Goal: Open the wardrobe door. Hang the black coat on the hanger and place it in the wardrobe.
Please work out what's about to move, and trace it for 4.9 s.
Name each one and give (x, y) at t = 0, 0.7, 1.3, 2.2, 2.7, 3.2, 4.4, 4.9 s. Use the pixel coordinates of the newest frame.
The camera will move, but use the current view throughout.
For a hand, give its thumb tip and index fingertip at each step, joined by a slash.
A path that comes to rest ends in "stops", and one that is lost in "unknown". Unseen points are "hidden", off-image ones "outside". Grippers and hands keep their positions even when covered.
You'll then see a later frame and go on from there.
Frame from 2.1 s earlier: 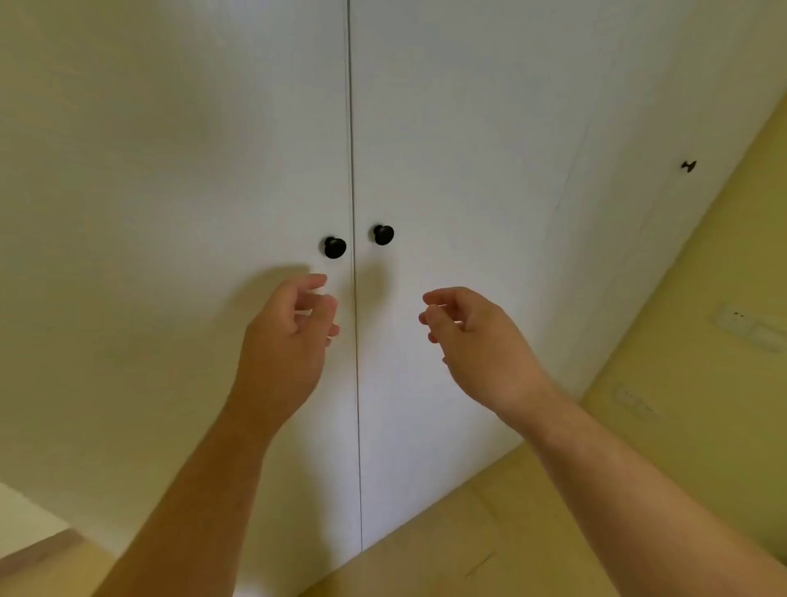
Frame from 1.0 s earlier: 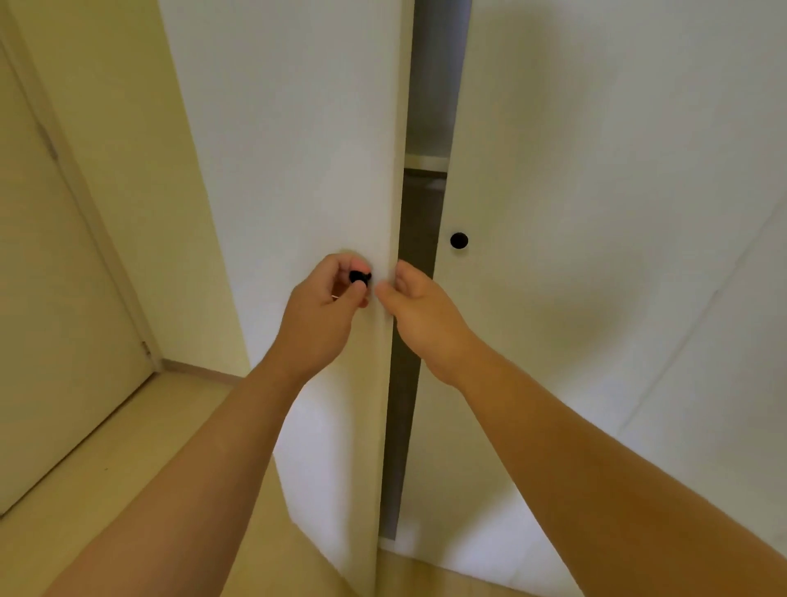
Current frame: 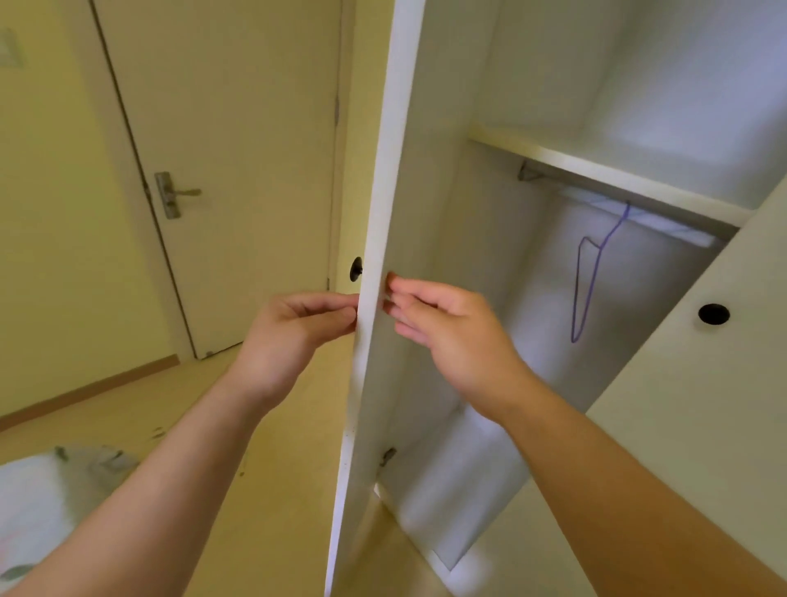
white wardrobe door with black knob: (393, 252) (323, 205) (451, 286) stops
white wardrobe door with black knob: (701, 406) (701, 406) (701, 406) outside outside outside outside hidden
left hand: (353, 316)/(370, 303) (246, 276)/(238, 241) (441, 296)/(455, 291) (662, 293)/(686, 294) (679, 348)/(695, 365) outside unknown
right hand: (405, 298)/(392, 278) (282, 244)/(276, 217) (500, 294)/(488, 287) (722, 318)/(703, 310) (754, 387)/(728, 402) outside unknown

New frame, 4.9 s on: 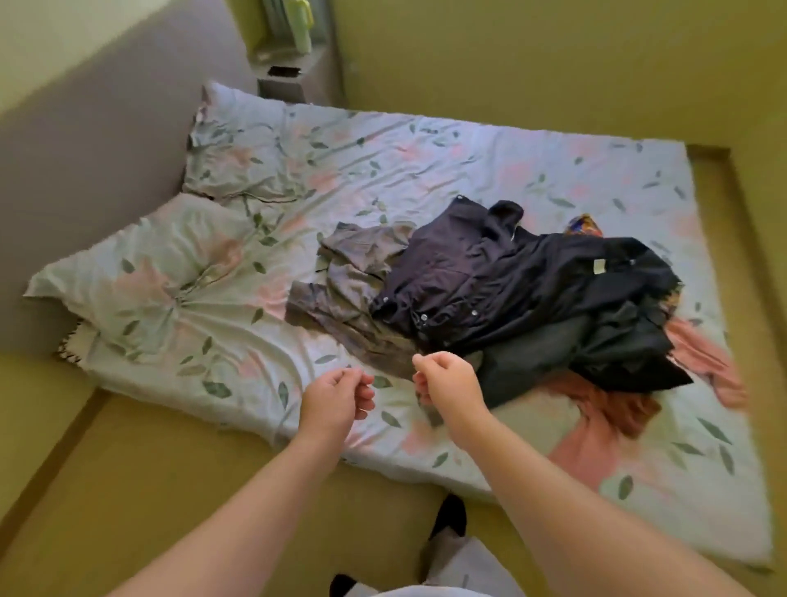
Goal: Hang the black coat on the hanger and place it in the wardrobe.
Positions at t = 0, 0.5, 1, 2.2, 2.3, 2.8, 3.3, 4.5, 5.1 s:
black coat with striped sleeves: (510, 277) (510, 277) (506, 274) (507, 254) (512, 246) (634, 253) (594, 520) outside hidden
left hand: (354, 374)/(368, 387) (445, 360)/(451, 362) (451, 337)/(435, 314) (493, 293)/(492, 300) (523, 253)/(535, 261) outside outside unknown
right hand: (416, 359)/(414, 375) (498, 378)/(488, 372) (505, 363)/(495, 359) (496, 330)/(504, 333) (485, 298)/(523, 305) (758, 183)/(705, 225) unknown

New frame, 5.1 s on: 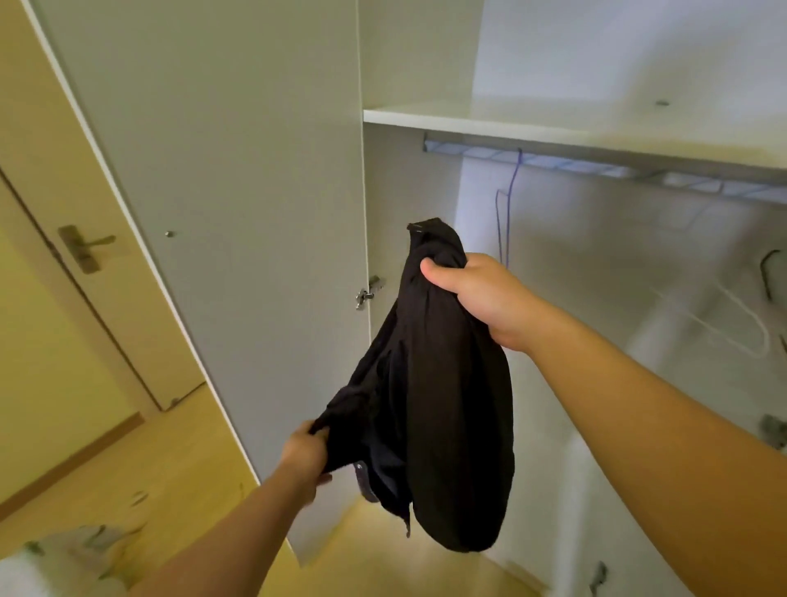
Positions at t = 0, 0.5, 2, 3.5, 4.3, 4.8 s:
black coat with striped sleeves: (437, 394) (500, 415) (515, 458) (515, 305) (502, 325) (533, 333)
purple wire hanger: (505, 215) (505, 215) (505, 215) (505, 215) (548, 214) (571, 277)
left hand: (323, 429)/(332, 424) (397, 310)/(391, 284) (401, 338)/(398, 338) (525, 256)/(526, 261) (503, 278)/(524, 265) (551, 251)/(542, 261)
right hand: (418, 261)/(415, 278) (566, 274)/(572, 295) (689, 342)/(690, 359) (590, 254)/(574, 270) (588, 255)/(593, 269) (642, 309)/(656, 328)

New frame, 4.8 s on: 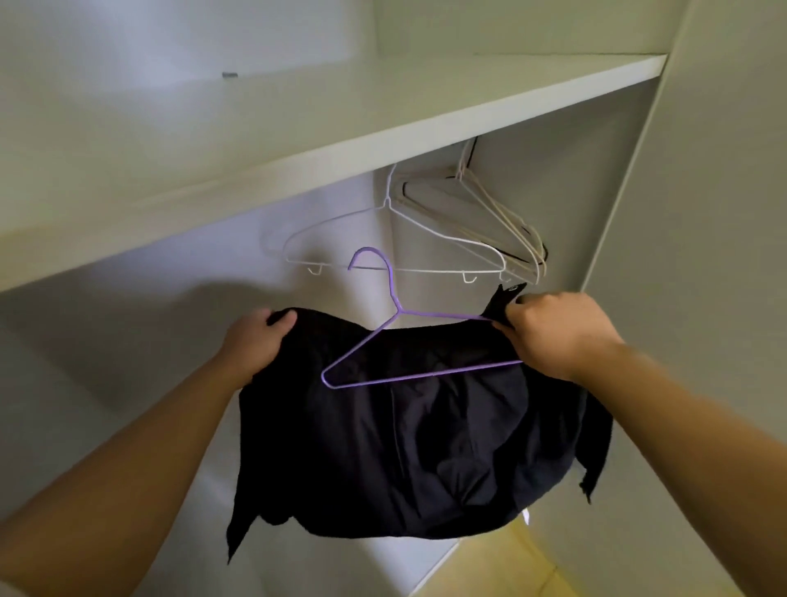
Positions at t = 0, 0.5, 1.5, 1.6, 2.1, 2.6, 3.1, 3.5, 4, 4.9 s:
black coat with striped sleeves: (406, 431) (444, 382) (415, 415) (413, 419) (439, 391) (453, 426) (376, 391) (363, 378) (379, 362) (390, 339)
purple wire hanger: (406, 345) (413, 292) (419, 294) (426, 304) (433, 279) (395, 299) (346, 265) (325, 272) (333, 265) (372, 216)
white wire hanger: (400, 241) (400, 241) (400, 241) (400, 241) (400, 241) (400, 241) (400, 241) (406, 243) (428, 223) (469, 218)
left hand: (295, 314)/(290, 329) (313, 269)/(307, 266) (435, 278)/(426, 282) (439, 291)/(433, 294) (404, 276)/(410, 243) (369, 299)/(346, 293) (355, 256)/(338, 269) (325, 256)/(323, 276) (331, 251)/(332, 272) (372, 198)/(365, 223)
right hand: (491, 316)/(512, 323) (536, 335)/(529, 316) (428, 443)/(424, 400) (444, 385)/(455, 381) (487, 297)/(501, 308) (451, 312)/(472, 319) (397, 288)/(414, 298) (414, 255)/(422, 257) (457, 254)/(464, 236) (431, 246)/(437, 235)

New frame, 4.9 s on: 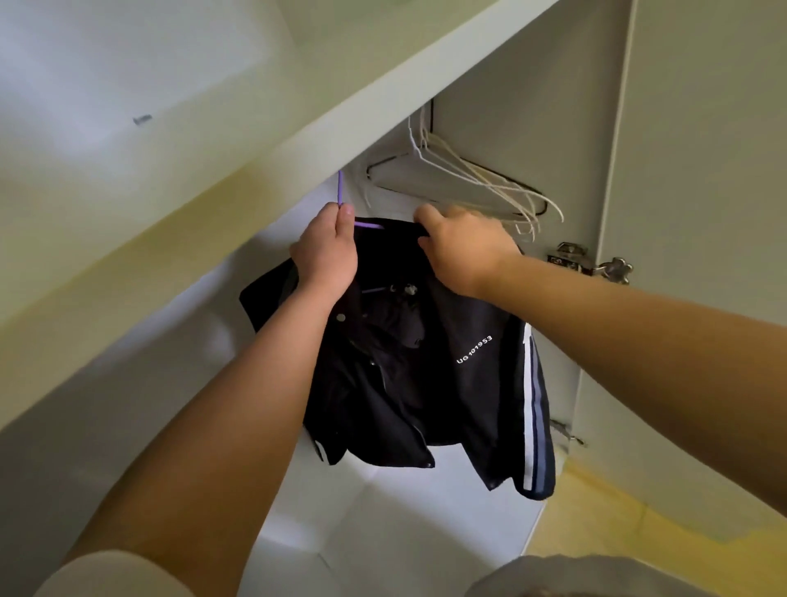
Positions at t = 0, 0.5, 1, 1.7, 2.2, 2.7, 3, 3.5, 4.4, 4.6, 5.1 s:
black coat with striped sleeves: (412, 351) (421, 326) (409, 333) (403, 309) (419, 329) (443, 326) (443, 330) (441, 349) (420, 317) (411, 314) (392, 336)
purple wire hanger: (348, 223) (348, 222) (365, 220) hidden hidden hidden hidden hidden hidden hidden hidden
left hand: (340, 202)/(343, 233) (334, 222)/(345, 225) (330, 259)/(316, 263) (405, 411)/(402, 406) (436, 417)/(432, 430) (446, 414)/(443, 416) (448, 418)/(452, 417) (463, 425)/(459, 425) (483, 397)/(471, 395) (475, 398)/(470, 405) (477, 420)/(475, 414)
right hand: (423, 235)/(426, 220) (413, 228)/(410, 216) (437, 271)/(443, 258) (459, 445)/(448, 428) (460, 421)/(478, 408) (468, 383)/(502, 379) (477, 377)/(496, 376) (489, 424)/(489, 414) (489, 425)/(494, 422) (497, 415)/(501, 419) (481, 428)/(477, 428)

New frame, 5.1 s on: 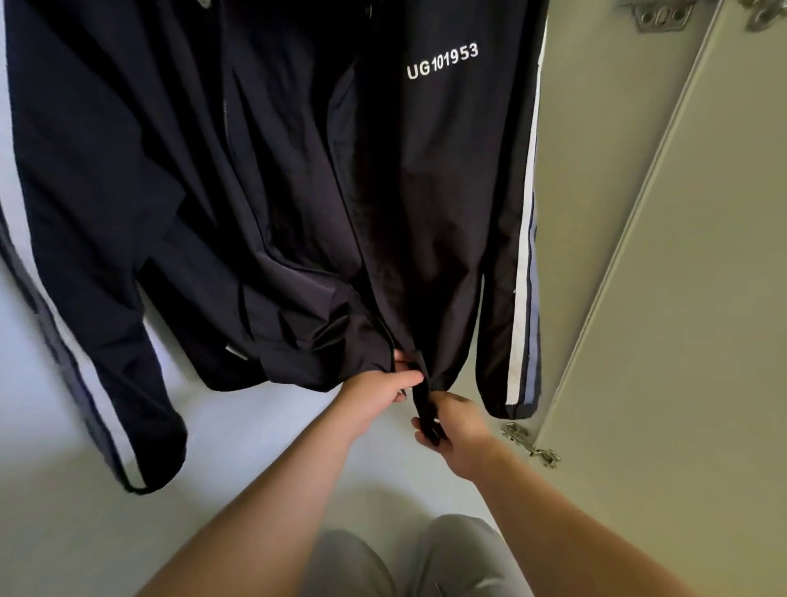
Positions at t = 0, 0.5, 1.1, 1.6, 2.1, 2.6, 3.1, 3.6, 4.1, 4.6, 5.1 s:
black coat with striped sleeves: (295, 197) (280, 218) (300, 237) (327, 247) (320, 252) (317, 252) (306, 254) (311, 252) (315, 252) (327, 251) (327, 237)
left hand: (423, 375)/(420, 369) (402, 378)/(385, 382) (355, 431)/(349, 426) (345, 440)/(344, 440) (342, 434)/(341, 435) (348, 443)/(335, 445) (354, 457)/(355, 454) (346, 441)/(347, 435) (347, 436)/(345, 433) (339, 429)/(325, 449) (338, 407)/(323, 417)
right hand: (425, 400)/(417, 401) (423, 412)/(417, 421) (378, 449)/(384, 445) (362, 449)/(362, 443) (357, 447)/(360, 437) (358, 451)/(361, 441) (365, 443)/(365, 446) (384, 429)/(376, 418) (348, 425)/(359, 428) (357, 382)/(368, 389) (341, 372)/(348, 382)

